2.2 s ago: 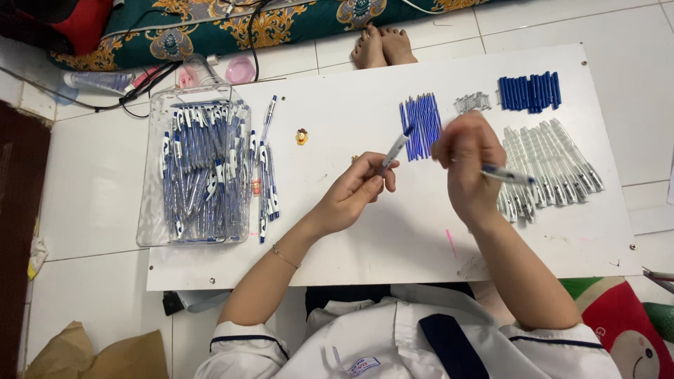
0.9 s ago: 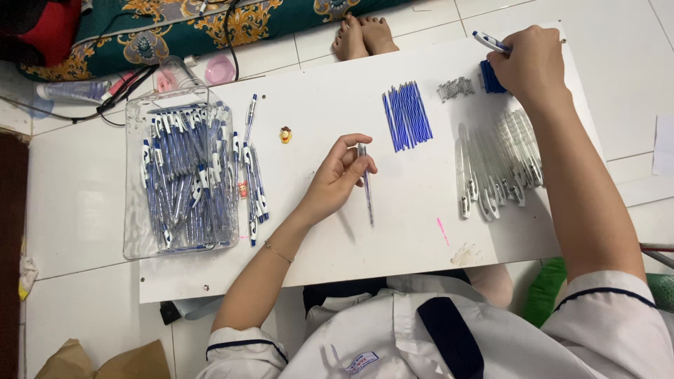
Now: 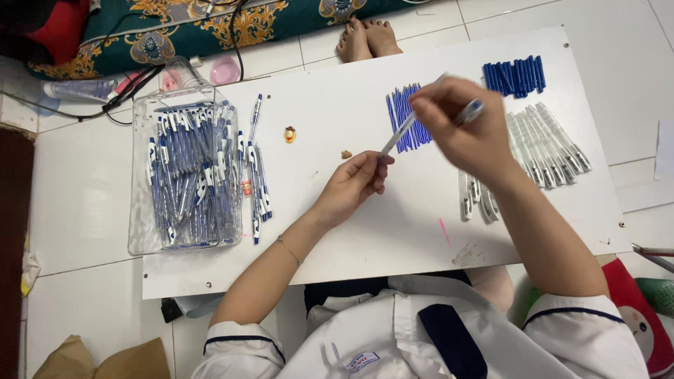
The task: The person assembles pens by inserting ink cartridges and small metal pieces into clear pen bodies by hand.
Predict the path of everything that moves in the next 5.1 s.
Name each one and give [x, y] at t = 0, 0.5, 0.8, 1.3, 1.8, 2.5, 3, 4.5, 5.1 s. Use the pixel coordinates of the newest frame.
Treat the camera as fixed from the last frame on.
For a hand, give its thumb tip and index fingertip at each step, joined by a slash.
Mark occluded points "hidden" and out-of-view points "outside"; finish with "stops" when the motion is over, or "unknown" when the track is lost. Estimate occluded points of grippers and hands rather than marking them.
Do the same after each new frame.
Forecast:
blue and white retractable pen: [468, 114] [447, 121] [466, 69] [442, 71] [482, 109] [475, 124] [427, 137] [420, 196] [421, 195]
clear pen body with white clip: [409, 120] [438, 147] [474, 55] [487, 109] hidden hidden hidden hidden hidden
clear pen body with white clip: [255, 118] [255, 118] [255, 118] [255, 118] [255, 118] [262, 115] [260, 105] [368, 150] [365, 152]
blue striped ink cartridge: [381, 156] [391, 145] [393, 148] [384, 122] [385, 120] hidden hidden hidden hidden
left hand: [373, 157]/[390, 162] [380, 166]/[390, 169] [382, 170]/[389, 174] [388, 140]/[379, 152] [397, 135]/[383, 132] [258, 148]/[254, 131] [251, 121]/[250, 119] [376, 164]/[383, 148] [373, 167]/[382, 149]
right hand: [411, 105]/[412, 110] [406, 126]/[404, 118] [429, 82]/[437, 88] [444, 97]/[466, 92] [487, 126]/[491, 137] [489, 136]/[485, 110] [406, 121]/[383, 139] [378, 160]/[382, 163] [378, 167]/[387, 170]

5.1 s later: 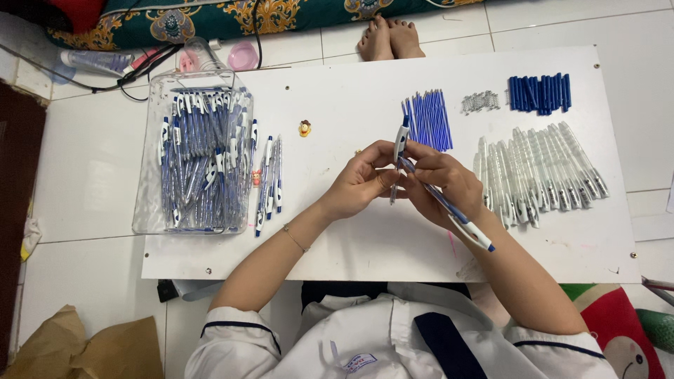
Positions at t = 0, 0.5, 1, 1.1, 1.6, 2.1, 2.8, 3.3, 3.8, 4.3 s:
blue and white retractable pen: [449, 205] [478, 189] [603, 105] [572, 90] [547, 82] [488, 161] [600, 112] [467, 147] [482, 110] [539, 123]
clear pen body with white clip: [398, 156] [417, 163] [405, 154] [403, 155] [390, 177] [414, 144] [550, 84] [501, 89] [473, 92] hidden
dark blue pen plunger: [405, 121] [472, 103] [544, 84] hidden hidden hidden hidden hidden hidden hidden
blue striped ink cartridge: hidden hidden hidden hidden hidden hidden [423, 157] [415, 152] [401, 120] [407, 133]
left hand: [400, 172]/[410, 154] [401, 176]/[416, 165] [397, 164]/[418, 150] [393, 166]/[417, 150] [396, 165]/[406, 160] [373, 141]/[382, 138] [404, 172]/[419, 175] [411, 170]/[419, 173] [399, 141]/[390, 153] [377, 147]/[369, 146]
right hand: [407, 172]/[415, 176] [432, 142]/[426, 145] [562, 54]/[558, 66] [546, 71]/[544, 78] [548, 74]/[542, 76] [447, 156]/[431, 118] [605, 55]/[561, 66] [420, 128]/[423, 138] [479, 113]/[476, 109] [534, 112]/[525, 101]

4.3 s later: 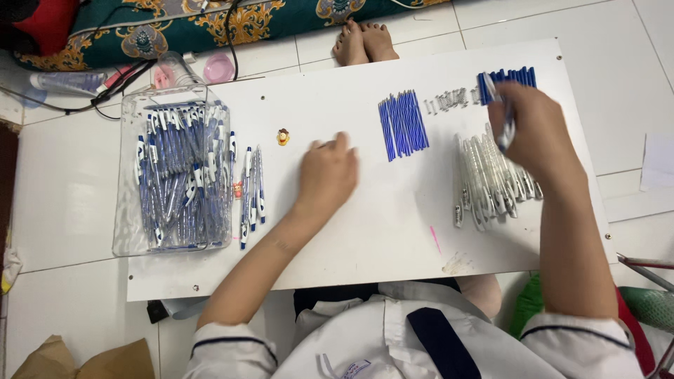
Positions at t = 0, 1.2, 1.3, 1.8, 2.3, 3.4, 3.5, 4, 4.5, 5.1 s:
blue and white retractable pen: [505, 116] [442, 132] [443, 132] [462, 116] [425, 177] [440, 161] [428, 174] [390, 194] [384, 203] [384, 217]
clear pen body with white clip: [261, 184] [267, 182] [268, 182] [326, 125] [334, 124] [332, 141] [303, 135] [272, 125] [295, 126] [247, 118]
dark blue pen plunger: hidden hidden hidden hidden [346, 183] [358, 195] [349, 179] [339, 165] [342, 174] hidden
left hand: [354, 150]/[346, 150] [267, 194]/[260, 193] [267, 192]/[262, 191] [317, 150]/[322, 141] [337, 162]/[342, 133] [351, 179]/[347, 151] [336, 166]/[321, 148] [314, 147]/[296, 138] [332, 160]/[320, 145] [294, 148]/[277, 130]
right hand: [500, 106]/[492, 96] [440, 128]/[428, 126] [442, 130]/[429, 125] [457, 107]/[442, 98] [369, 170]/[373, 163] [404, 142]/[392, 143] [397, 144]/[379, 142] [350, 176]/[356, 173] [338, 181]/[333, 172] [336, 190]/[331, 194]

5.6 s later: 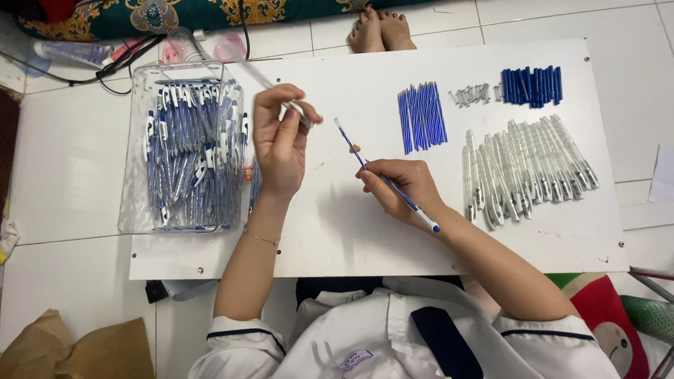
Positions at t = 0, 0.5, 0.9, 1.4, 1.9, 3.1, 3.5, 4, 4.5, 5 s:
blue and white retractable pen: [405, 200] [439, 177] [498, 150] [475, 147] [438, 162] [607, 121] [627, 93] [580, 81] [641, 48] [488, 145]
clear pen body with white clip: [276, 91] [313, 65] [393, 86] [396, 80] [369, 88] [466, 56] [437, 66] [384, 90] [394, 82] [379, 104]
dark blue pen plunger: hidden hidden [460, 134] [426, 133] [404, 119] [594, 67] [598, 77] [580, 81] [570, 81] hidden
blue striped ink cartridge: [352, 146] [384, 126] [469, 68] [455, 79] hidden [385, 122] [385, 122] [396, 128] [398, 122] [398, 122]
left hand: [291, 106]/[287, 99] [334, 93]/[344, 100] [400, 111]/[392, 115] [411, 101]/[412, 114] [389, 107]/[388, 120] [478, 83]/[467, 91] [441, 96]/[434, 107] [389, 127]/[384, 123] [391, 116]/[412, 99] [404, 155]/[400, 131]
right hand: [365, 171]/[359, 176] [400, 151]/[393, 156] [458, 99]/[447, 102] [433, 108]/[426, 109] [422, 135]/[422, 150] [574, 63]/[592, 71] [586, 64]/[606, 59] [575, 76]/[587, 69] [619, 38]/[605, 46] [427, 141]/[425, 134]

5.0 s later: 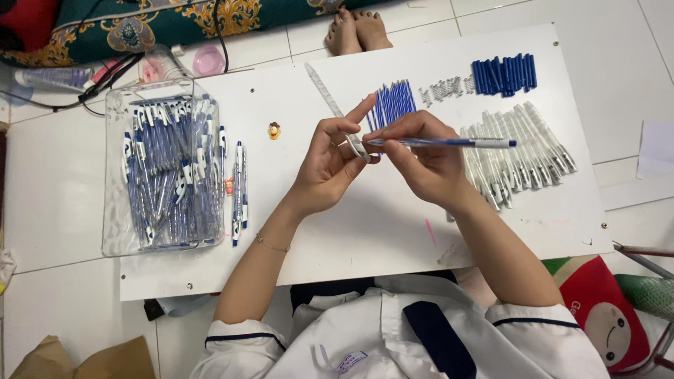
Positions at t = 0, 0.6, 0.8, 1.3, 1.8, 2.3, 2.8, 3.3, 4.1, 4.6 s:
blue and white retractable pen: [442, 142] [483, 208] [500, 198] [482, 188] [403, 175] [396, 176] [396, 176] [402, 166] [391, 160] [402, 171]
clear pen body with white clip: [336, 111] [458, 143] hidden hidden hidden hidden hidden hidden hidden hidden
clear pen body with white clip: [244, 193] [244, 193] [250, 182] [270, 149] [298, 100] [323, 124] [333, 134] [337, 134] [335, 136] [294, 122]
dark blue pen plunger: hidden hidden hidden hidden [331, 152] [339, 181] [337, 186] [335, 191] [340, 196] [342, 153]
left hand: [366, 158]/[359, 135] [330, 177]/[337, 178] [257, 186]/[241, 184] [247, 189]/[236, 187] [300, 115]/[311, 94] [323, 136]/[335, 132] [330, 144]/[347, 143] [330, 147]/[351, 142] [330, 149]/[351, 136] [295, 128]/[304, 121]
right hand: [383, 143]/[382, 137] [458, 159]/[467, 155] [486, 168]/[494, 167] [471, 152]/[477, 142] [344, 158]/[356, 148] [340, 165]/[348, 161] [330, 172]/[341, 169] [348, 163]/[359, 167] [343, 161]/[347, 163] [358, 140]/[352, 129]

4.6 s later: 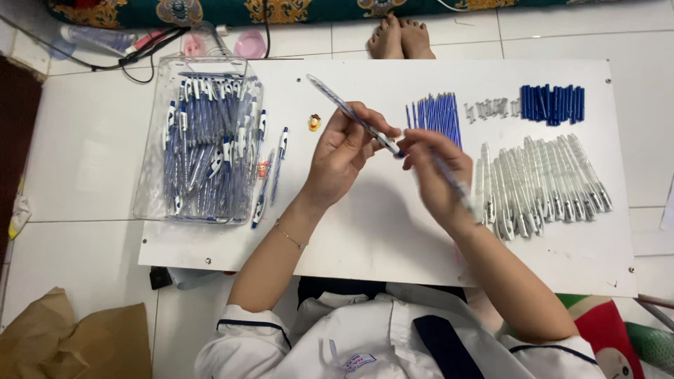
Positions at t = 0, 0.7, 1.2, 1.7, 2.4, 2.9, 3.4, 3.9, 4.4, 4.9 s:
blue and white retractable pen: [451, 181] [428, 190] [430, 194] [432, 199] [419, 200] [429, 192] [483, 172] [422, 175] [475, 160] [625, 104]
clear pen body with white clip: [355, 116] [346, 111] [353, 116] [353, 114] [292, 83] [337, 93] [392, 121] [370, 112] [403, 116] [498, 84]
dark blue pen plunger: [399, 154] [374, 170] [376, 175] [377, 171] [384, 183] [388, 190] [415, 144] [391, 124] [424, 135] [610, 88]
blue striped ink cartridge: hidden hidden hidden hidden [349, 152] [373, 146] [464, 92] [418, 122] hidden hidden
left hand: [358, 122]/[367, 116] [354, 127]/[361, 118] [358, 136]/[367, 123] [356, 132]/[368, 116] [301, 99]/[308, 78] [366, 121]/[364, 114] [403, 153]/[400, 151] [381, 139]/[379, 138] [414, 140]/[411, 138] [462, 110]/[463, 109]
right hand: [411, 144]/[406, 132] [376, 162]/[375, 190] [379, 167]/[374, 193] [376, 176]/[366, 186] [368, 181]/[362, 184] [379, 168]/[372, 172] [435, 118]/[423, 123] [428, 148]/[429, 149] [431, 118]/[436, 113] [610, 91]/[611, 94]

